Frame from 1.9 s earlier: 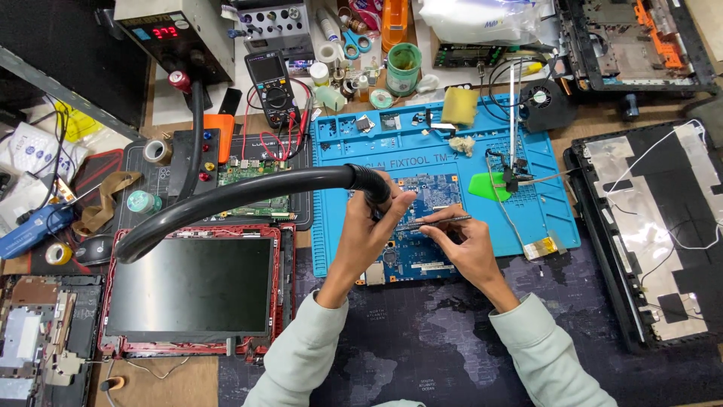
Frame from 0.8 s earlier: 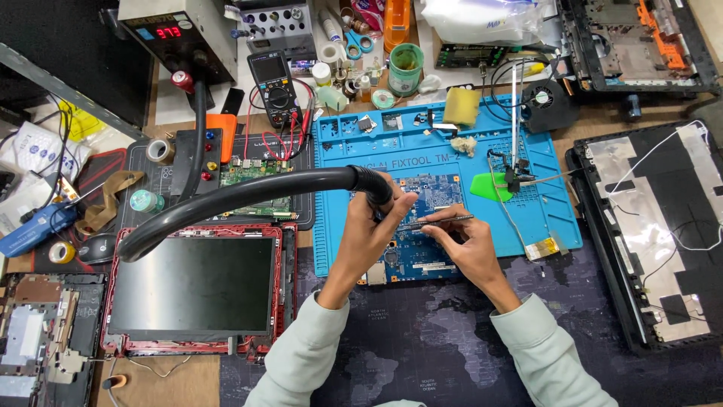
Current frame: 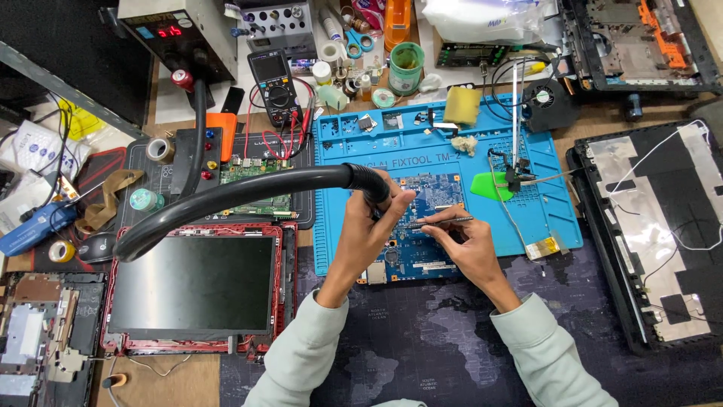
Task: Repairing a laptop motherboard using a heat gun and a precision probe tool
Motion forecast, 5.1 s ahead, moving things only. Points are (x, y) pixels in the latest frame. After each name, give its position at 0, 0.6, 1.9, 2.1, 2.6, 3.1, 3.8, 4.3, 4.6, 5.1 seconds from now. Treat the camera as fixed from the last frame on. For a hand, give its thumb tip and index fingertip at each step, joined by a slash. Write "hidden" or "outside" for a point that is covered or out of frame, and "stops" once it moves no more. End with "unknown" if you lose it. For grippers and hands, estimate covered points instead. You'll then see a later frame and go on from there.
black heat gun with hose: (371, 183) (367, 184) (306, 134) (306, 135) (300, 139) (319, 124) (294, 140) (319, 119) (320, 116) (312, 117)
metal precision tweezers: (437, 222) (438, 222) (404, 129) stops
left hand: (412, 194)/(402, 202) (408, 194)/(399, 200) (335, 118)/(327, 126) (333, 118)/(324, 126) (328, 123)/(319, 130) (341, 110)/(334, 113) (321, 122)/(313, 128) (345, 109)/(337, 111) (349, 106)/(343, 108) (340, 105)/(334, 107)
right hand: (423, 227)/(424, 221) (422, 227)/(421, 221) (397, 136)/(398, 127) stops

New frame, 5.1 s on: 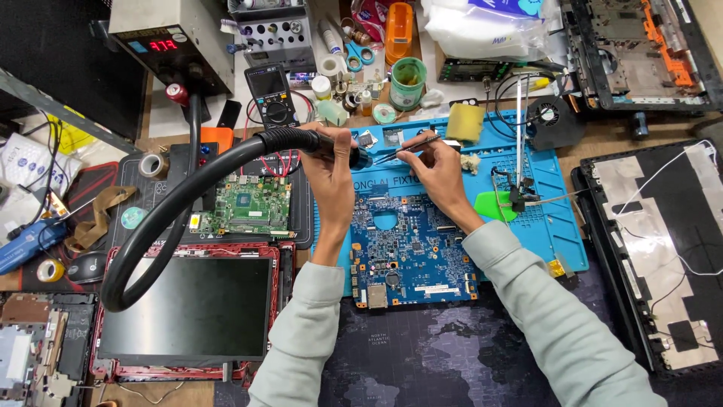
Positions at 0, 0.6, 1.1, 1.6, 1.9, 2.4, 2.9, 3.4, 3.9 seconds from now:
black heat gun with hose: (313, 141) (324, 138) (302, 190) (368, 216) (368, 214) (370, 217) (370, 215) (370, 217) (338, 236)
metal precision tweezers: (407, 149) (408, 149) (446, 205) (437, 246) (438, 245) (439, 247) (438, 247) (440, 247) (519, 275)
left hand: (342, 130)/(336, 130) (353, 128)/(349, 130) (338, 180)/(327, 184) (412, 232)/(402, 236) (411, 226)/(401, 230) (409, 229)/(402, 236) (409, 228)/(401, 231) (410, 229)/(402, 231) (386, 228)/(370, 234)
right hand: (400, 154)/(403, 148) (401, 152)/(402, 148) (430, 213)/(431, 204) (429, 251)/(427, 245) (430, 250)/(427, 244) (429, 251)/(427, 245) (430, 253)/(427, 246) (430, 253)/(427, 246) (504, 273)/(516, 273)

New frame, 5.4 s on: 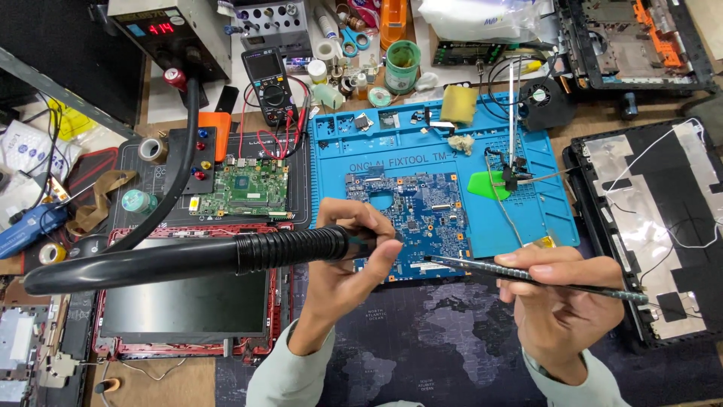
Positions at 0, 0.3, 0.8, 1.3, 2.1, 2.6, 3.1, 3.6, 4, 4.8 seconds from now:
black heat gun with hose: (332, 243) (325, 225) (359, 196) (367, 190) stops
metal precision tweezers: (531, 277) (483, 225) (439, 224) stops
left hand: (395, 243)/(367, 227) (372, 215)/(356, 213) (396, 198)/(390, 197) (403, 194)/(398, 195) stops
right hand: (517, 278)/(539, 275) (472, 229)/(479, 223) (428, 230)/(426, 222) stops

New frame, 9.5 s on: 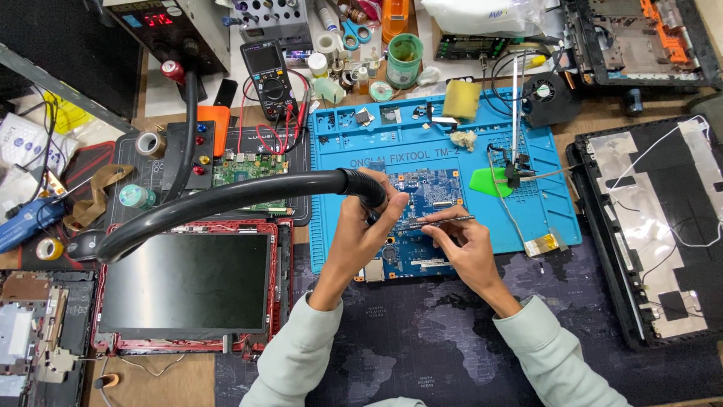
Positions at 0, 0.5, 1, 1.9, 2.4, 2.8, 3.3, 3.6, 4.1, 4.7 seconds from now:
metal precision tweezers: (438, 222) (437, 220) (437, 221) (439, 220) (436, 222) (435, 223) (436, 233) (431, 234) (432, 234) (438, 218)

